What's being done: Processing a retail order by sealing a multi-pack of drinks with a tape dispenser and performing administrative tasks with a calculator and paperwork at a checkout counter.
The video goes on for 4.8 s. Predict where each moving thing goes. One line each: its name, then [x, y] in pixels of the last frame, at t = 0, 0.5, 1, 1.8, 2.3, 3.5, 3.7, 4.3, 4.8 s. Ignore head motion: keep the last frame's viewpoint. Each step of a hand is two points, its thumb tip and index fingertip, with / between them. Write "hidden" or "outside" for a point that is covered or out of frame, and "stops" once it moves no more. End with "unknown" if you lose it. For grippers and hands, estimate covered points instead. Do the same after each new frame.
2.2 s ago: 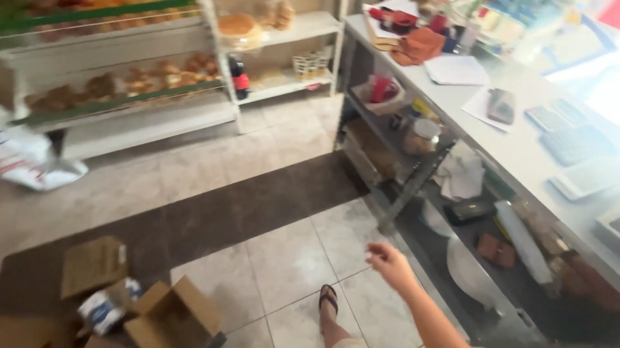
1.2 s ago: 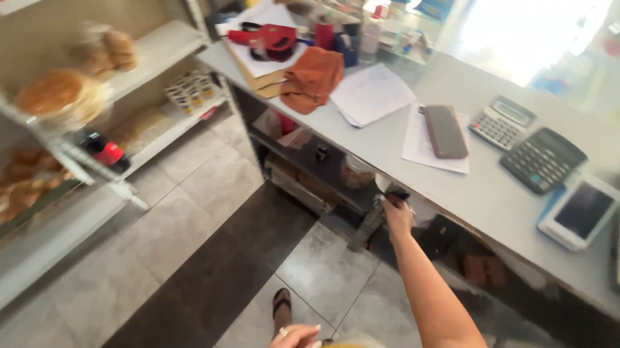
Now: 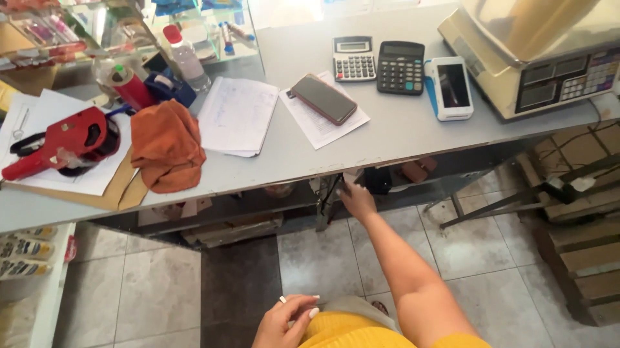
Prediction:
red-handled scissors: hidden hidden [423, 306] [432, 287] [435, 284] [438, 265] [435, 269] [422, 272] [423, 273]
black cord: [330, 192] [343, 219] [373, 244] [413, 270] [425, 273] [438, 278] [428, 271] [428, 271] [433, 260]
left hand: [313, 309]/[317, 299] [339, 295]/[342, 290] [368, 306]/[372, 301] [424, 269]/[428, 246] [432, 271]/[428, 252] [419, 267]/[420, 261] [414, 263]/[415, 258] [401, 255]/[406, 252] [410, 250]/[422, 245]
right hand: [340, 191]/[342, 185] [345, 259]/[342, 256] [425, 319]/[423, 317] [474, 266]/[466, 248] [458, 276]/[461, 258] [445, 280]/[457, 286] [444, 276]/[461, 269] [451, 274]/[448, 292] [439, 270]/[436, 254]

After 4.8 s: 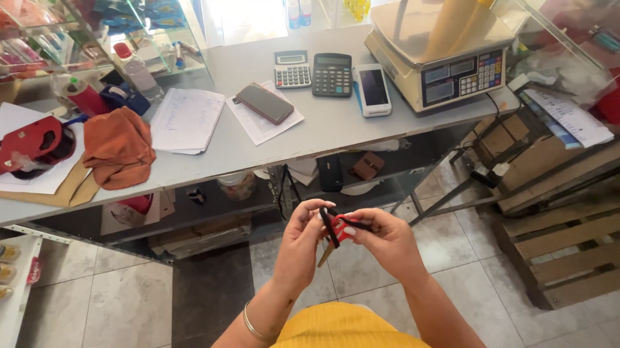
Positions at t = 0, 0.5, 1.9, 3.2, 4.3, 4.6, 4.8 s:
red-handled scissors: [335, 235] [445, 190] outside outside outside outside outside
black cord: [296, 194] [345, 247] hidden hidden hidden hidden hidden
left hand: [320, 214]/[330, 209] [329, 236]/[338, 233] outside outside outside outside outside
right hand: [351, 233]/[349, 221] [460, 202]/[463, 202] outside outside outside outside outside

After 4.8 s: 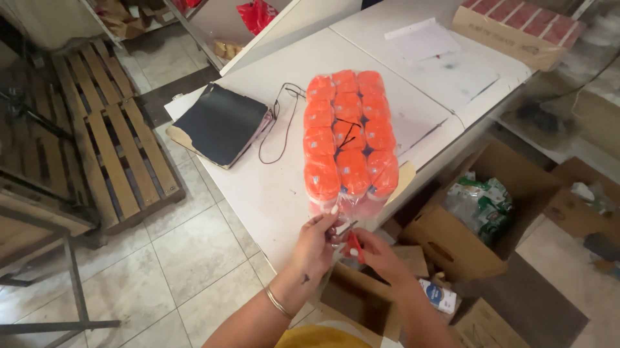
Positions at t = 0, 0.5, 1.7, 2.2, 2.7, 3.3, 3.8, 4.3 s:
red-handled scissors: [353, 243] [356, 231] [357, 208] [359, 178] [366, 177] [363, 183] [355, 177] [351, 144]
left hand: [338, 209]/[335, 217] [338, 212]/[334, 218] [335, 212]/[330, 219] [338, 210]/[334, 211] [356, 208]/[345, 168] [347, 186]/[349, 167] [341, 176]/[345, 171] [341, 180]/[342, 165]
right hand: [349, 252]/[344, 242] [349, 242]/[344, 228] [353, 217]/[352, 223] [351, 179]/[355, 187] [355, 180]/[355, 181] [354, 180]/[359, 191] [342, 173]/[347, 184] [341, 144]/[350, 160]

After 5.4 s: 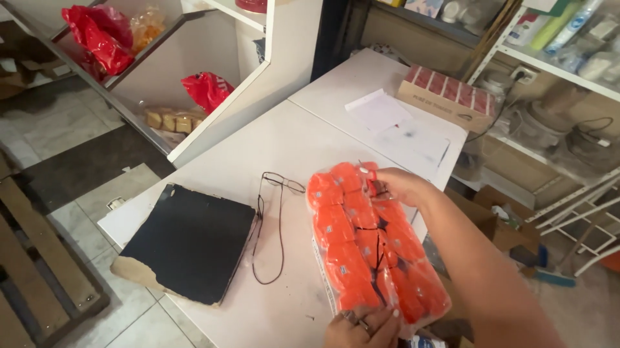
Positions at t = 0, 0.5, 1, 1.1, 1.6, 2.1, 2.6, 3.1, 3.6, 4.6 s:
red-handled scissors: [369, 176] [363, 160] [359, 156] [366, 159] [373, 158] [369, 166] [365, 160] [363, 166] [362, 169] [357, 168]
left hand: [393, 327]/[395, 315] [396, 317]/[385, 315] [396, 312]/[392, 307] [393, 298]/[379, 313] [358, 162]/[343, 171] [348, 167]/[343, 172] [344, 164]/[338, 166] [347, 164]/[342, 165] [345, 163]/[339, 167] [343, 160]/[338, 165]
right hand: [358, 170]/[361, 187] [354, 156]/[364, 166] [351, 159]/[360, 164] [356, 156]/[369, 162] [369, 148]/[364, 164] [365, 157]/[364, 174] [358, 155]/[359, 173] [354, 161]/[356, 174] [354, 164]/[357, 177] [351, 166]/[354, 176]

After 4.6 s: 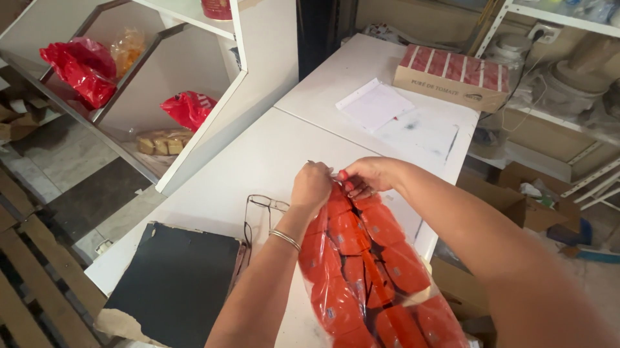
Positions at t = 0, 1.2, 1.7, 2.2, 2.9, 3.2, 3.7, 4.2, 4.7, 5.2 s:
red-handled scissors: [343, 180] [342, 176] [341, 177] [345, 187] [348, 177] [339, 180] [379, 175] hidden hidden hidden
shrink-wrapped orange multi-pack: [369, 271] [362, 273] [364, 273] [363, 272] [367, 270] [365, 267] [364, 268] [360, 268] [357, 268] [361, 274]
left hand: [328, 172]/[325, 178] [320, 182]/[325, 183] [318, 181]/[326, 183] [320, 178]/[324, 180] [324, 176]/[325, 180] [312, 170]/[313, 176] [314, 174]/[313, 177] [312, 175]/[311, 177] [263, 233]/[254, 218] [264, 252]/[254, 228]
right hand: [335, 178]/[341, 189] [333, 172]/[336, 192] [333, 175]/[335, 187] [335, 187]/[340, 196] [364, 180]/[360, 170] [354, 180]/[349, 170] [381, 181]/[385, 178] [374, 201]/[371, 193] [432, 290]/[422, 251] [405, 345]/[417, 282]

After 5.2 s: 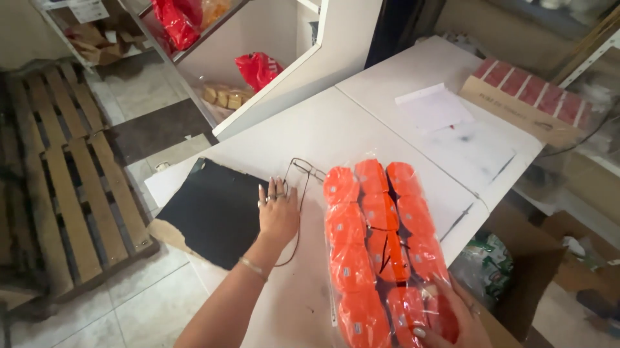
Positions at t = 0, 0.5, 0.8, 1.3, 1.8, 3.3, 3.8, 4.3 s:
shrink-wrapped orange multi-pack: [385, 253] [379, 244] [385, 251] [385, 252] [363, 238] [298, 234] hidden hidden
eyeglasses with neck cord: [307, 169] [335, 152] [338, 135] [337, 134] [337, 134] hidden hidden hidden
left hand: [297, 211]/[294, 187] [307, 173]/[313, 166] [313, 154]/[319, 147] [313, 245]/[308, 220] [321, 301]/[305, 239] outside unknown
right hand: [411, 324]/[437, 276] [419, 320]/[436, 280] [414, 334]/[434, 282] [442, 318]/[447, 292] [391, 285]/[422, 258] unknown

